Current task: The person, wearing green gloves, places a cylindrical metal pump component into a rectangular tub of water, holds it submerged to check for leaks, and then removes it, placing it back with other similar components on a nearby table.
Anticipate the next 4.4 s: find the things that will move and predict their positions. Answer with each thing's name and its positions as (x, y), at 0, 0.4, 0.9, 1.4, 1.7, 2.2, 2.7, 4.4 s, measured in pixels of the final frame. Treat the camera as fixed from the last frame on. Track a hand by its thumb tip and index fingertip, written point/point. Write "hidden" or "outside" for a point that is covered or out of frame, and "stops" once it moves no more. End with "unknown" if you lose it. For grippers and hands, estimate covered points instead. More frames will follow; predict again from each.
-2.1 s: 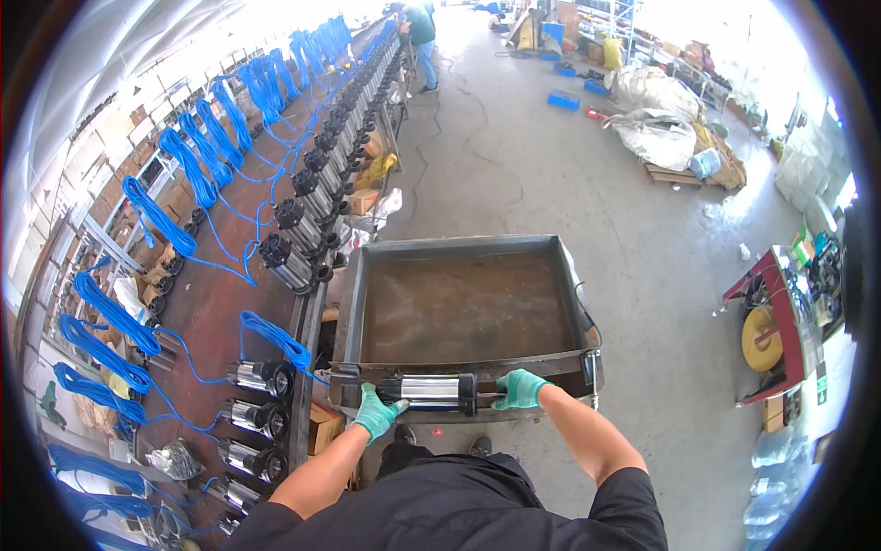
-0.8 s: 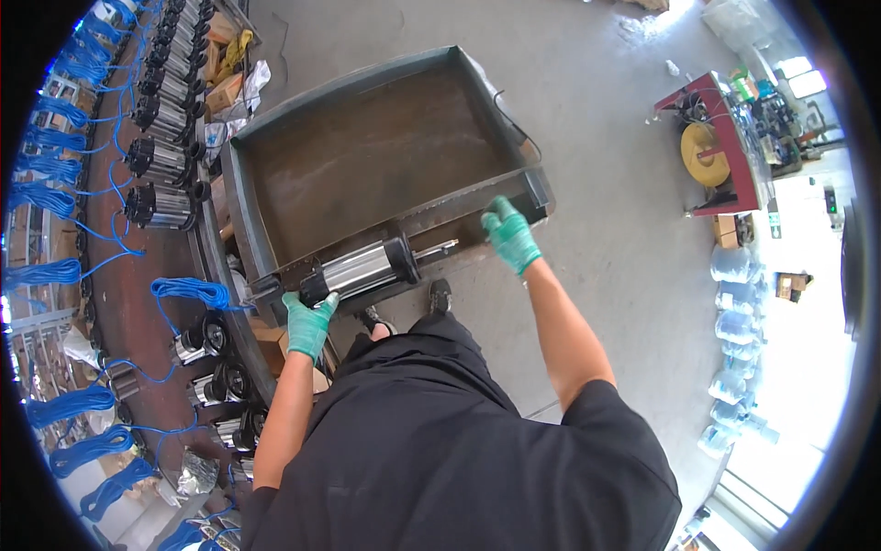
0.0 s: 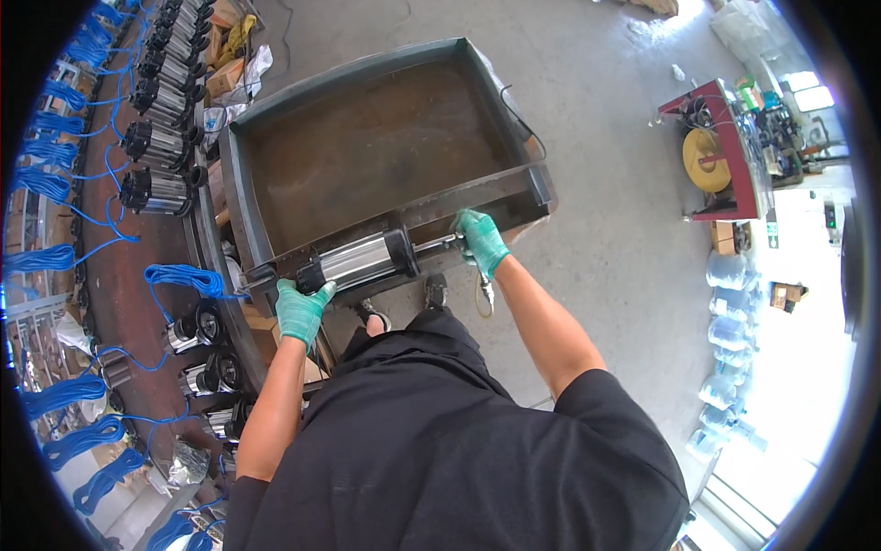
steel and black cylindrical pump with blue cable: (357, 262) (358, 262) (359, 266) (379, 256) stops
metal air inflator with hose: (479, 267) (485, 262) (536, 175) (545, 196) stops
thin metal valve tube: hidden hidden hidden (251, 287) (262, 285) (293, 289) (308, 283) (307, 284)
left hand: (331, 286)/(302, 283) (335, 286)/(308, 279) (334, 288)/(301, 285) (244, 281)/(236, 279) (257, 274)/(262, 277) (274, 288)/(277, 290) (290, 283)/(298, 287) (294, 293)/(300, 275)
right hand: (462, 224)/(456, 230) (468, 227)/(463, 226) (534, 171)/(540, 169) (454, 186)/(457, 179) (395, 210)/(399, 203) (397, 210)/(401, 203) (399, 210)/(402, 207) (398, 212)/(403, 210)

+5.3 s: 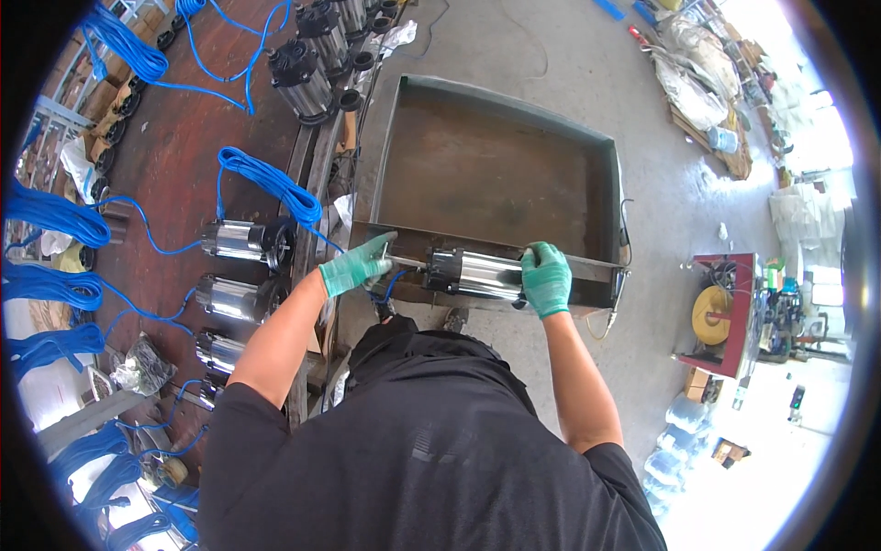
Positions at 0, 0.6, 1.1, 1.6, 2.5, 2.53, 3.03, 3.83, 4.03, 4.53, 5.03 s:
left hand: (389, 261)/(396, 245) (386, 268)/(391, 241) (387, 269)/(392, 251) (383, 257)/(378, 261) (377, 246)/(382, 253) (378, 248)/(382, 251) (380, 259)/(383, 259) (384, 265)/(367, 257) (382, 256)/(378, 270) (383, 266)/(383, 253) (381, 260)/(383, 247)

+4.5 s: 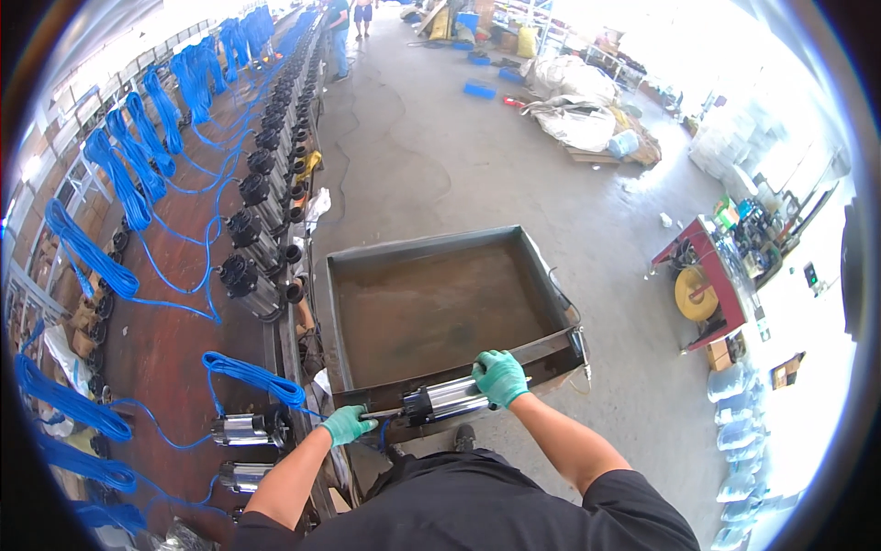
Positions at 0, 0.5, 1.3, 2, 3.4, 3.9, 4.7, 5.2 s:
metal air inflator with hose: (582, 349) (582, 349) (558, 363) (344, 450) (350, 437) (499, 413) (583, 350) (577, 348)
left hand: (374, 420)/(369, 409) (370, 415)/(367, 404) (410, 423)/(393, 400) (311, 415)/(327, 425) (341, 405)/(350, 417) (460, 370)/(468, 364) (362, 453)/(355, 454) (396, 462)/(377, 453)
right hand: (478, 365)/(481, 364) (475, 364)/(479, 363) (550, 369)/(546, 372) (471, 384)/(468, 368) (478, 376)/(475, 368) (497, 438)/(491, 419) (584, 371)/(590, 367) (493, 382)/(487, 373)

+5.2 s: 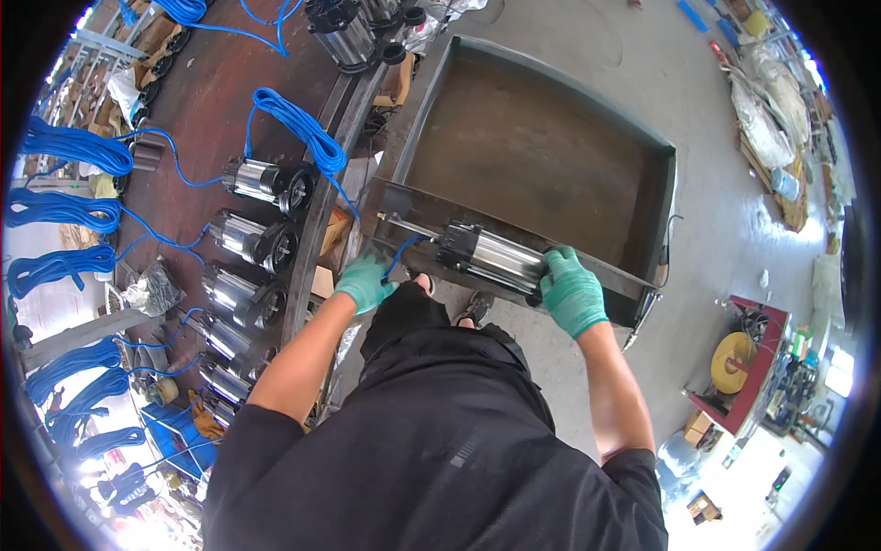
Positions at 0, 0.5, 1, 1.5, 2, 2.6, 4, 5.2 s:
steel and black cylindrical pump with blue cable: (504, 260) (583, 213) (545, 192) (525, 178) stops
thin metal valve tube: (412, 227) (490, 160) (481, 163) (465, 157) (465, 159) (465, 159) (465, 159) hidden
metal shaft sleeve with air valve: (572, 299) (572, 299) (572, 299) (572, 299) (572, 299) (572, 299) (572, 299) (608, 208)
left hand: (398, 284)/(386, 264) (378, 188)/(372, 183) (460, 170)/(443, 179) (450, 168)/(434, 178) (441, 165)/(424, 174) (437, 163)/(420, 172) (435, 162)/(417, 170) (504, 170)/(503, 166)
right hand: (550, 275)/(550, 261) (635, 223)/(633, 222) (581, 192)/(585, 177) (563, 201)/(569, 183) (626, 242)/(628, 244) (626, 242)/(626, 250) stops

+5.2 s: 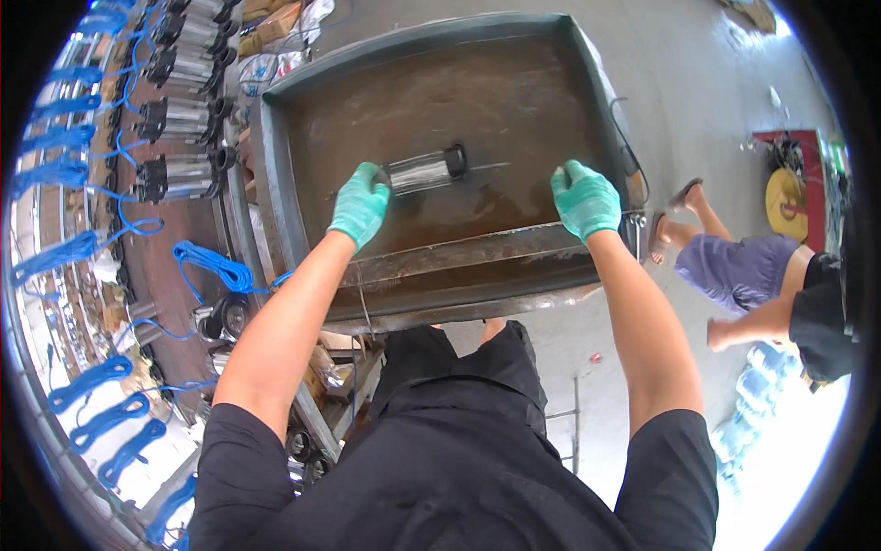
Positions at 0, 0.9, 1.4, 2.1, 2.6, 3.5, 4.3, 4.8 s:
steel and black cylindrical pump with blue cable: (418, 172) (441, 180) (436, 191) (439, 190) (432, 187) (393, 278) (435, 276) (428, 271)
thin metal valve tube: hidden hidden hidden hidden hidden (290, 284) (326, 300) (352, 269)
metal shaft sleeve with air valve: (487, 167) (486, 187) (480, 202) (482, 202) (475, 202) (500, 284) (528, 255) hidden
left hand: (381, 184)/(382, 179) (424, 170)/(416, 171) (416, 178)/(407, 180) (419, 178)/(409, 182) (391, 179)/(377, 190) (460, 313)/(442, 315) (425, 314)/(413, 291) (318, 287)/(320, 271)
right hand: (561, 169)/(570, 178) (548, 171)/(551, 173) (550, 169)/(551, 175) (551, 170)/(554, 176) (554, 167)/(560, 173) (501, 301)/(494, 280) (523, 280)/(518, 267) (451, 254)/(449, 242)

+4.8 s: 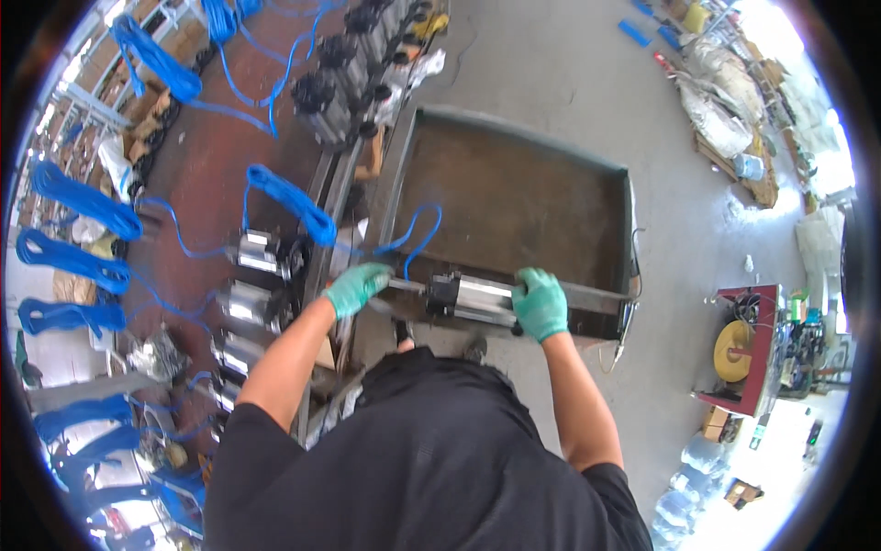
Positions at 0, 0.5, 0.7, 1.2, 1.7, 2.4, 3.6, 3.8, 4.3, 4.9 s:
thin metal valve tube: (403, 284) (397, 291) (399, 288) (398, 290) (399, 290) (402, 288) (351, 272) (347, 274) hidden hidden
left hand: (388, 279)/(389, 269) (391, 276)/(385, 291) (391, 272)/(389, 287) (389, 298)/(390, 281) (389, 296)/(390, 276) (395, 268)/(397, 282) (348, 258)/(351, 274) (342, 258)/(351, 278) (431, 318)/(431, 296) (429, 317)/(430, 292)
right hand: (521, 286)/(522, 278) (513, 288)/(513, 285) (512, 286)/(512, 283) (512, 287)/(513, 284) (513, 286)/(513, 283) (522, 285)/(519, 281) (520, 288)/(518, 284) (516, 283)/(518, 278) (538, 314)/(536, 332) (530, 316)/(528, 309)

